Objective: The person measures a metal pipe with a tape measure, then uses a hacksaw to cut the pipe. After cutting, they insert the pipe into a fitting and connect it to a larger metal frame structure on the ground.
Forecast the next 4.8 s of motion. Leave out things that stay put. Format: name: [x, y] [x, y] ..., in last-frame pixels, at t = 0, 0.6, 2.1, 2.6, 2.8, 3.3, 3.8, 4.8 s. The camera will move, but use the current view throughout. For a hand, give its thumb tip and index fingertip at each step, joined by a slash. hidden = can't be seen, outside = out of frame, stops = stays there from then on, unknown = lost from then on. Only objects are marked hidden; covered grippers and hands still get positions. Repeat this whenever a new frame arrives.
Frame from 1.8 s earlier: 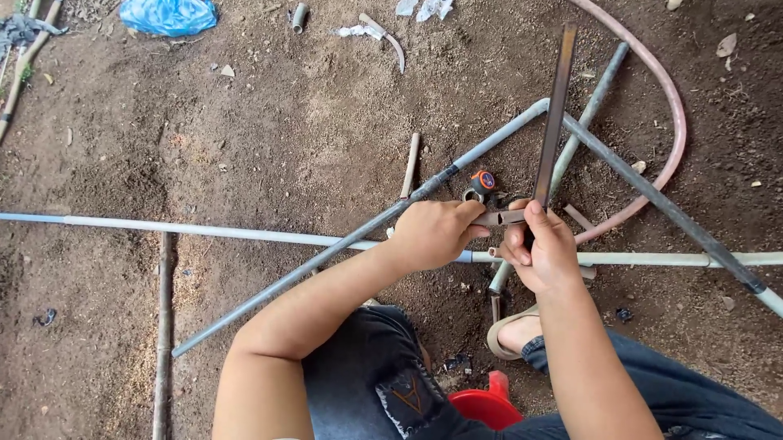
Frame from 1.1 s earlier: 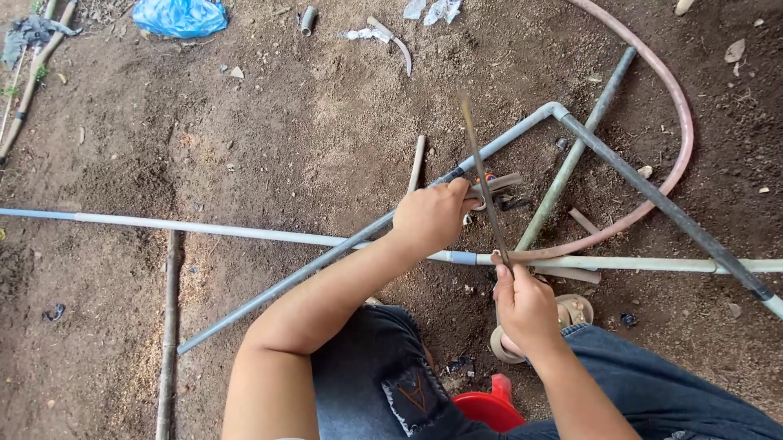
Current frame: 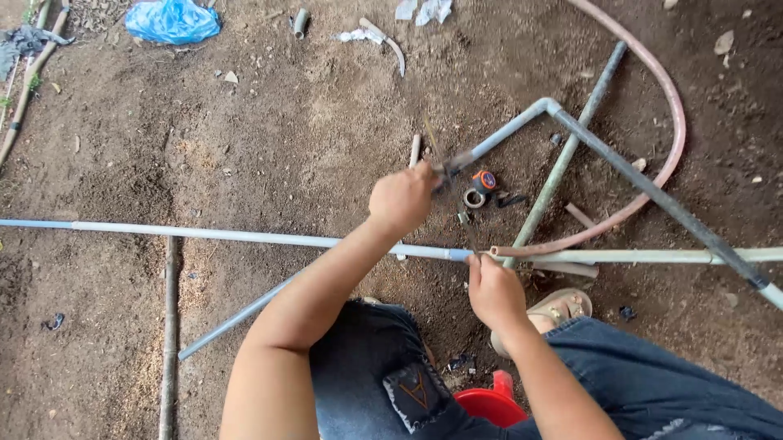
hacksaw blade: [449, 189] [462, 156] [459, 171] [466, 173] [440, 213] [427, 200] [581, 153] [543, 131]
short brown pipe piece: [440, 172] [465, 195] [444, 180] [457, 217] [418, 178] [403, 142] [466, 186] [478, 223]
left hand: [433, 180]/[423, 187] [453, 205]/[444, 206] [432, 193]/[427, 192] [450, 227]/[446, 223] [415, 186]/[407, 190] [406, 151]/[393, 159] [459, 198]/[452, 191] [480, 233]/[475, 219]
right hand: [471, 257]/[468, 276] [465, 226]/[469, 245] [465, 230]/[462, 251] [463, 245]/[464, 261] [462, 285]/[459, 305] [451, 263]/[449, 280] [515, 245]/[508, 243] [482, 228]/[496, 240]

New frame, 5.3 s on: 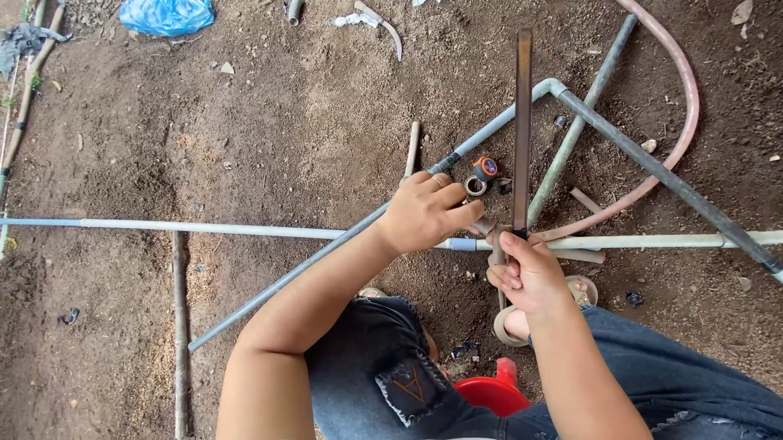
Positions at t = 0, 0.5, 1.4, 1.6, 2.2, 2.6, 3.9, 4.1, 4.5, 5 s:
hacksaw blade: [522, 134] [542, 150] [548, 125] [544, 127] [626, 124] [573, 122] [548, 121] [533, 121] [532, 123] [533, 151]
short brown pipe piece: [482, 225] [418, 162] [473, 227] [473, 228] [471, 218] [478, 227] [480, 228] [479, 230] [475, 229] [461, 212]
left hand: [480, 228]/[478, 207] [411, 162]/[433, 166] [481, 243]/[478, 218] [483, 246]/[479, 220] [478, 233]/[472, 216] [485, 242]/[482, 221] [478, 232]/[486, 216] [476, 228]/[485, 219] [473, 220]/[484, 223] [471, 228]/[470, 209]
right hand: [501, 235]/[506, 253] [502, 231]/[497, 228] [490, 233]/[496, 224] [490, 236]/[496, 231] [537, 226]/[535, 229] [512, 233]/[511, 229] [506, 225]/[502, 221] [502, 231]/[499, 230] [499, 236]/[496, 236] [500, 251]/[490, 249]

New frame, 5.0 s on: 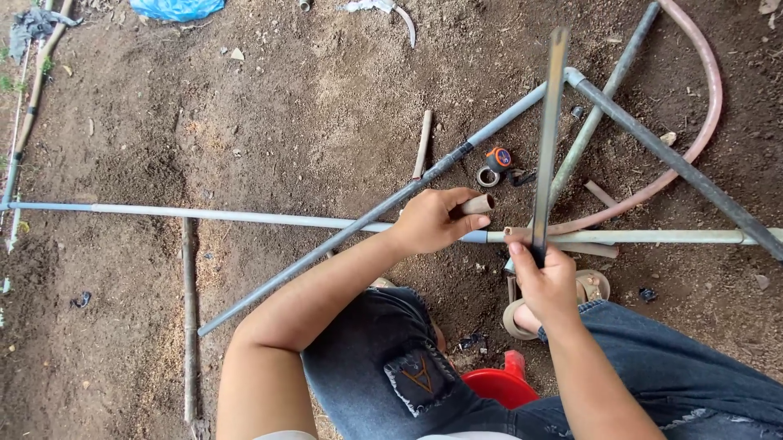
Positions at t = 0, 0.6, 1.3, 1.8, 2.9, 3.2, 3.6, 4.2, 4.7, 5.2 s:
hacksaw blade: [549, 144] [617, 109] [527, 172] [520, 159] [486, 175] [488, 174] [476, 183] [465, 138] [448, 133] [446, 143]
short brown pipe piece: [473, 205] [498, 213] [486, 215] [470, 195] [466, 189] [468, 185] [467, 184] [463, 191] [452, 181] [444, 174]
left hand: [484, 221]/[483, 202] [476, 234]/[483, 199] [491, 217]/[492, 200] [475, 203]/[483, 186] [463, 202]/[463, 190] [462, 198]/[463, 185] [461, 197]/[454, 190] [459, 197]/[447, 198] [440, 190]/[430, 197] [442, 184]/[432, 191]
right hand: [512, 245]/[502, 244] [549, 210]/[546, 209] [514, 239]/[506, 256] [514, 246]/[491, 250] [503, 255]/[480, 255] [503, 257]/[481, 256] [499, 264]/[492, 259] [477, 216]/[476, 239] [464, 213]/[463, 235] [465, 221]/[464, 246]

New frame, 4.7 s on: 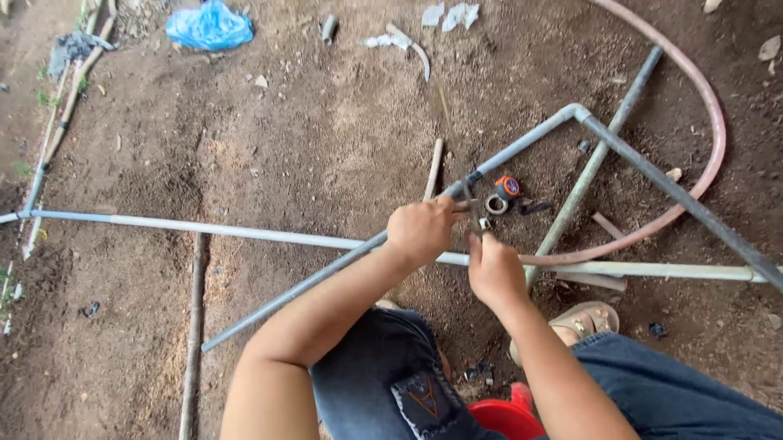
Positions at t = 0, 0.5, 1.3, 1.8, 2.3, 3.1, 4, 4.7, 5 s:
hacksaw blade: [458, 161] [455, 170] [484, 176] [467, 161] [463, 156] [469, 154] [456, 206] [461, 154] [459, 190]
short brown pipe piece: [460, 207] [453, 200] [479, 227] [469, 217] [465, 211] [466, 209] [440, 189] [467, 214] [447, 201]
left hand: [448, 215]/[439, 221] [450, 209]/[441, 216] [477, 231]/[461, 237] [461, 225]/[452, 232] [456, 218]/[451, 225] [460, 216]/[452, 220] [430, 198]/[422, 200] [458, 222]/[451, 225] [435, 209]/[431, 215]
right hand: [471, 238]/[470, 260] [472, 246]/[470, 271] [488, 252]/[484, 274] [476, 238]/[477, 259] [473, 231]/[472, 251] [479, 233]/[482, 256] [469, 283]/[469, 292] [480, 227]/[477, 247] [474, 254]/[473, 273]

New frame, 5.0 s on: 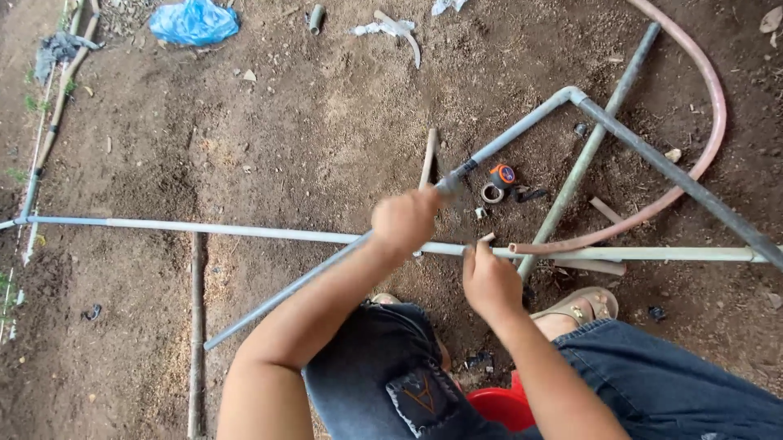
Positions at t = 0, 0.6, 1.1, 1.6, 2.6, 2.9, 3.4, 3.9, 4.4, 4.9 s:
hacksaw blade: [450, 183] [457, 172] [443, 189] [453, 166] [440, 165] [448, 166] [435, 181] [434, 176] [445, 170] [529, 157]
short brown pipe piece: [438, 196] [445, 195] [431, 191] [446, 201] [436, 194] [439, 193] [416, 171] [430, 189] [447, 206] [449, 190]
left hand: [426, 204]/[423, 210] [441, 202]/[436, 210] [422, 202]/[419, 207] [442, 207]/[433, 210] [435, 204]/[426, 207] [432, 201]/[425, 204] [418, 182]/[407, 189] [421, 197]/[415, 201] [448, 211]/[439, 217] [448, 201]/[449, 189]
right hand: [468, 248]/[468, 266] [462, 231]/[467, 243] [459, 250]/[458, 262] [458, 226]/[459, 233] [457, 233]/[457, 244] [455, 234]/[458, 251] [451, 243]/[451, 260] [452, 242]/[458, 258] [456, 236]/[465, 231] [508, 240]/[489, 253]

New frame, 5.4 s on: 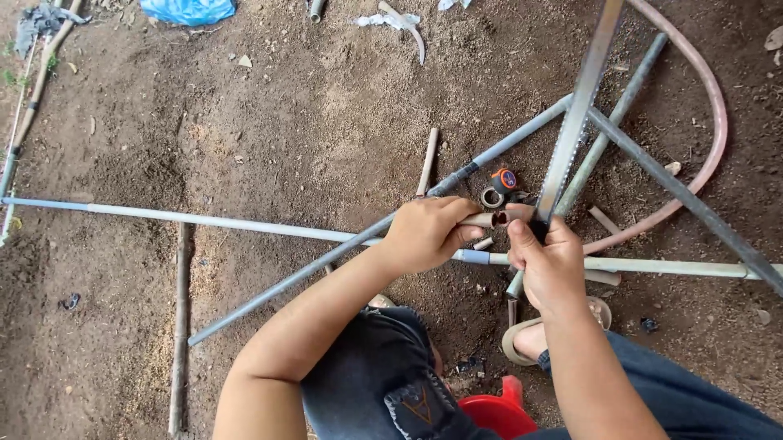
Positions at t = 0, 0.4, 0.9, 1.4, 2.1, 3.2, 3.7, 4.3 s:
hacksaw blade: [577, 110] [557, 114] [555, 117] [600, 125] [526, 131] [536, 137] [521, 188] [565, 187]
short brown pipe piece: [480, 220] [482, 232] [484, 240] [483, 234] [491, 241] [491, 211] [467, 253] [490, 258]
left hand: [480, 231]/[476, 215] [483, 243]/[483, 226] [485, 251]/[483, 227] [485, 247]/[489, 222] [485, 241]/[495, 227] [435, 218]/[436, 213] [481, 238]/[474, 223] [468, 247]/[457, 243]
right hand: [513, 220]/[508, 210] [523, 229]/[506, 239] [524, 223]/[504, 252] [508, 244]/[515, 221] [498, 248]/[496, 243] [502, 201]/[496, 206] [463, 273]/[461, 259] [499, 274]/[499, 266]

